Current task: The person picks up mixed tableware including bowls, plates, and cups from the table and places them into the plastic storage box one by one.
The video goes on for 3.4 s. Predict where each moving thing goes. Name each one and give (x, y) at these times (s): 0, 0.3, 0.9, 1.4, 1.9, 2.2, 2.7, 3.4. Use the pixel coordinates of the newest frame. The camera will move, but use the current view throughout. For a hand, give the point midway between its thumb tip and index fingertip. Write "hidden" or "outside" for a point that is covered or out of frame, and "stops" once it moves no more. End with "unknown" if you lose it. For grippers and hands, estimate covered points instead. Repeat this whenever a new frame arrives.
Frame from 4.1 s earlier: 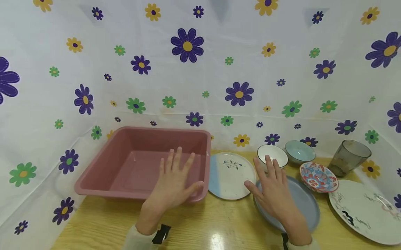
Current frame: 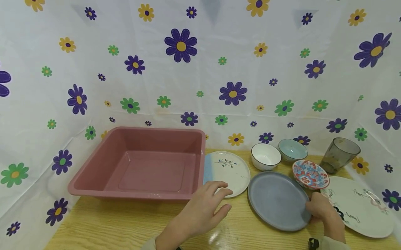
gray-blue round plate: (279, 201) (279, 202) (280, 201) (281, 199) (281, 197) (283, 197) (285, 195) (283, 193)
left hand: (223, 195) (223, 195) (223, 196) (225, 194) (224, 191) (224, 191) (229, 191) (228, 188)

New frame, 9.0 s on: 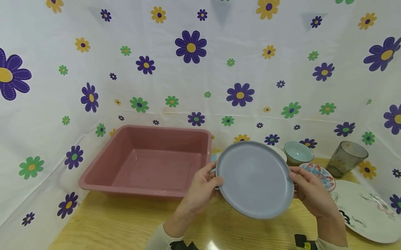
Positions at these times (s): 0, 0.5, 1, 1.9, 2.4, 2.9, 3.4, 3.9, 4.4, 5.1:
gray-blue round plate: (255, 180) (246, 174) (236, 167) (222, 162) (212, 155) (201, 148) (191, 145) (178, 142) (166, 142) (142, 146)
left hand: (217, 166) (207, 162) (198, 157) (186, 152) (177, 149) (168, 147) (159, 145) (149, 144) (139, 145) (121, 149)
right hand: (275, 169) (268, 164) (259, 157) (246, 156) (238, 159) (223, 167) (213, 171) (200, 175) (197, 173) (197, 173)

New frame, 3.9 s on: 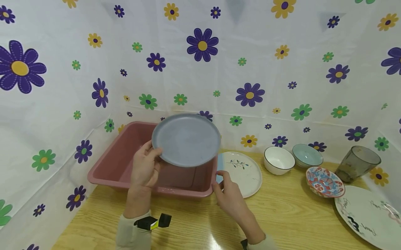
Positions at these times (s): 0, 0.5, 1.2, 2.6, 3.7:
gray-blue round plate: (186, 140) (174, 140) (150, 143) (149, 151) (149, 153)
left hand: (157, 141) (147, 142) (129, 145) (126, 150) (129, 150)

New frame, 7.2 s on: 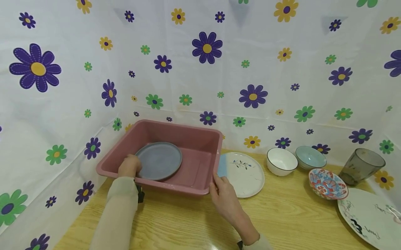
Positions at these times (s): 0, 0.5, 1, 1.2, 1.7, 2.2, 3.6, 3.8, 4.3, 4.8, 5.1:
left hand: (130, 159) (130, 147) (140, 138) (146, 141) (153, 145) (155, 145) (180, 152) (182, 153) stops
right hand: (205, 172) (205, 172) (206, 173) (205, 173) (205, 173) (216, 171) (251, 166) (255, 167) (258, 173) (254, 175) (251, 179)

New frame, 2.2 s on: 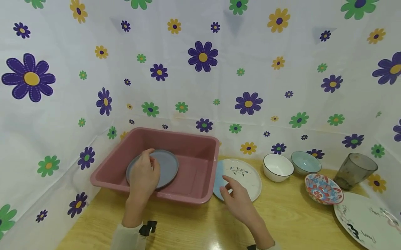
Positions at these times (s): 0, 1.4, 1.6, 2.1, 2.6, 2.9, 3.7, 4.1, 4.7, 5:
left hand: (152, 153) (177, 159) (179, 161) (181, 162) (181, 162) (181, 162) (181, 162) (180, 162) (178, 162) (177, 161)
right hand: (213, 178) (248, 172) (252, 173) (255, 179) (251, 181) (248, 185) (246, 191) (246, 191) (251, 186) (248, 190)

